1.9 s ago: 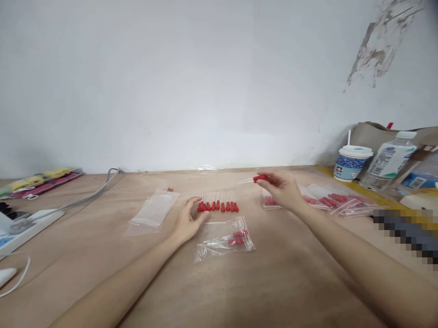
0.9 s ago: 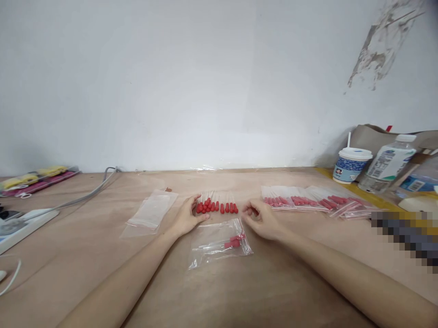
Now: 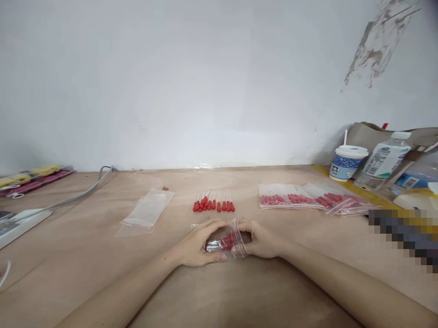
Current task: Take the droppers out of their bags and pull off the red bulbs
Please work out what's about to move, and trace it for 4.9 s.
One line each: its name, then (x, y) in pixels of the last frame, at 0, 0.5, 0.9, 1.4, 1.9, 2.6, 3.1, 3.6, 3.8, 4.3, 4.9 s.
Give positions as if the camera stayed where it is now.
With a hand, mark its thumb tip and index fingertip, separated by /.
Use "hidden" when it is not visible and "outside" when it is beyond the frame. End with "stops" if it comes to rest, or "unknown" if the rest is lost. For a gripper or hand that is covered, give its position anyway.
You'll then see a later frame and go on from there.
clear zip bag: (222, 241) (225, 243) (225, 242) (224, 244) (215, 243) (222, 244) (220, 242) (206, 243) (161, 207) (148, 212) (143, 214)
clear zip bag: (272, 197) (272, 197) (272, 197) (272, 197) (272, 197) (272, 197) (272, 197) (272, 197) (279, 193) (231, 232) (216, 251)
bunch of red-bulb droppers: (227, 243) (240, 238) (247, 240) (260, 177) (206, 203) (210, 205) (210, 205) (210, 205) (210, 205) hidden hidden
left hand: (226, 260)/(230, 225) (227, 261)/(235, 225) (226, 261)/(235, 229) (223, 245)/(236, 232) (200, 209)/(201, 200) (225, 234)/(231, 225) (227, 241)/(232, 225) (207, 222)/(210, 226) (167, 199)/(165, 195) (171, 197)/(168, 184) (225, 277)/(235, 232)
right hand: (233, 254)/(231, 245) (243, 249)/(241, 241) (251, 250)/(247, 238) (261, 177)/(257, 174) (213, 203)/(208, 204) (244, 256)/(229, 238) (254, 225)/(248, 223) (278, 204)/(273, 203) (283, 197)/(281, 196) (253, 232)/(245, 232) (247, 246)/(243, 243)

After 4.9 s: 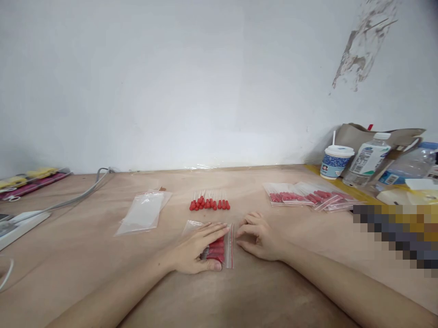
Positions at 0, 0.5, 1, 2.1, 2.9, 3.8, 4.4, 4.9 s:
clear zip bag: (211, 244) (212, 244) (211, 243) (212, 243) (212, 243) (212, 240) (219, 233) (216, 230)
left hand: (220, 269)/(230, 228) (224, 266)/(231, 228) (226, 266)/(232, 228) (224, 238)/(231, 241) (225, 238)/(236, 235) (227, 243)/(225, 247) (215, 230)/(221, 223) (209, 241)/(214, 224)
right hand: (241, 240)/(237, 238) (234, 243)/(231, 242) (233, 245)/(230, 245) (235, 246)/(234, 248) (232, 243)/(235, 245) (233, 238)/(233, 245) (239, 225)/(232, 227) (230, 223)/(224, 218)

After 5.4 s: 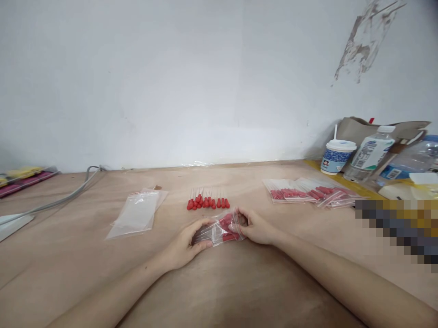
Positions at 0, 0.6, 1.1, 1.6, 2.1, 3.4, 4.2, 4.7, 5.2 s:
bunch of red-bulb droppers: (227, 220) (231, 221) (242, 212) (251, 211) (238, 176) (219, 198) stops
bunch of red-bulb droppers: (229, 235) (231, 236) (231, 236) (231, 236) (232, 237) (229, 240) (234, 232) (248, 214) (245, 179)
left hand: (211, 241)/(215, 222) (210, 242)/(213, 223) (210, 241)/(213, 226) (210, 241)/(214, 228) (211, 242)/(216, 230) (211, 241)/(217, 231) (211, 248)/(220, 231) stops
right hand: (230, 227)/(229, 224) (230, 225)/(225, 223) (239, 221)/(238, 217) (254, 205)/(252, 205) (239, 179)/(235, 177) (236, 246)/(232, 241) (236, 239)/(233, 234) (253, 215)/(249, 211) (245, 181)/(242, 175)

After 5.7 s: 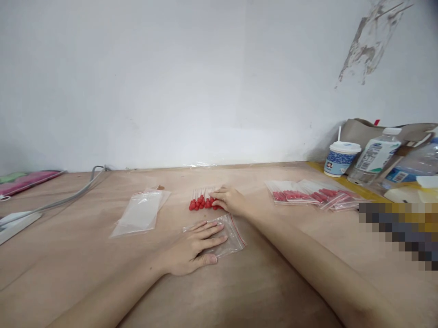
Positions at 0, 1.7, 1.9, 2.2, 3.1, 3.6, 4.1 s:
clear zip bag: hidden (143, 206) (140, 211) (136, 212) stops
clear zip bag: (302, 193) (293, 174) (263, 172) (209, 246) (203, 252) (205, 242) (207, 243)
right hand: (213, 201)/(208, 195) (299, 171)/(300, 171) (276, 183)/(275, 186) (237, 245)/(236, 248) (232, 245)/(230, 247) (231, 243)/(229, 246) (234, 238)/(235, 250)

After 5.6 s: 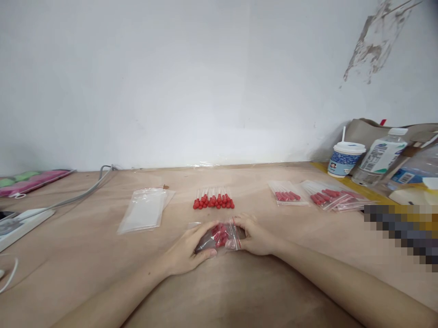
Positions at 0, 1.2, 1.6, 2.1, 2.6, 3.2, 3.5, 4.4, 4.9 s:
bunch of red-bulb droppers: (221, 231) (226, 234) (239, 224) (267, 185) (238, 198) (245, 198) (251, 195) (240, 200) (239, 202)
left hand: (214, 251)/(219, 223) (214, 249)/(218, 227) (214, 248)/(218, 227) (213, 249)/(217, 228) (213, 249)/(217, 228) (212, 249)/(217, 230) (212, 248)/(217, 230) (212, 249)/(217, 232) (212, 249)/(215, 224)
right hand: (227, 247)/(225, 231) (234, 238)/(228, 237) (243, 227)/(237, 223) (271, 185)/(269, 182) (237, 202)/(231, 200) (235, 200)/(236, 189) (245, 194)/(245, 192) (242, 195)/(240, 197) (247, 197)/(246, 196)

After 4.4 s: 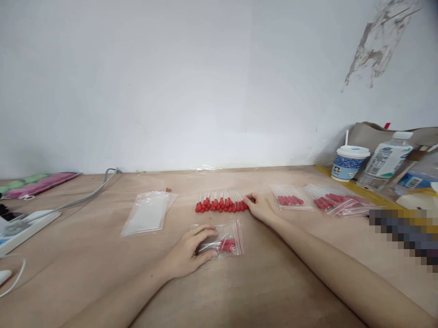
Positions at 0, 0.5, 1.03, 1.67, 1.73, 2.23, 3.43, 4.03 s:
clear zip bag: (219, 239) (220, 239) (218, 242) (219, 242) (219, 242) (215, 242) (208, 247) (163, 206)
clear zip bag: (290, 198) (290, 198) (290, 198) (290, 198) (290, 198) (290, 198) (290, 198) (276, 215)
bunch of red-bulb droppers: (227, 245) (227, 245) (227, 245) (243, 227) (243, 227) (263, 181) (236, 204) (236, 204)
left hand: (215, 253)/(220, 236) (214, 252)/(217, 228) (214, 251)/(216, 226) (215, 260)/(220, 231) (215, 260)/(220, 231) (207, 242)/(214, 237) (200, 224)/(198, 222) (157, 202)/(153, 195)
right hand: (245, 198)/(243, 201) (250, 201)/(249, 200) (229, 259)/(229, 248) (242, 232)/(241, 223) (243, 224)/(244, 222) (264, 184)/(261, 177) (279, 202)/(282, 194) (272, 231)/(285, 238)

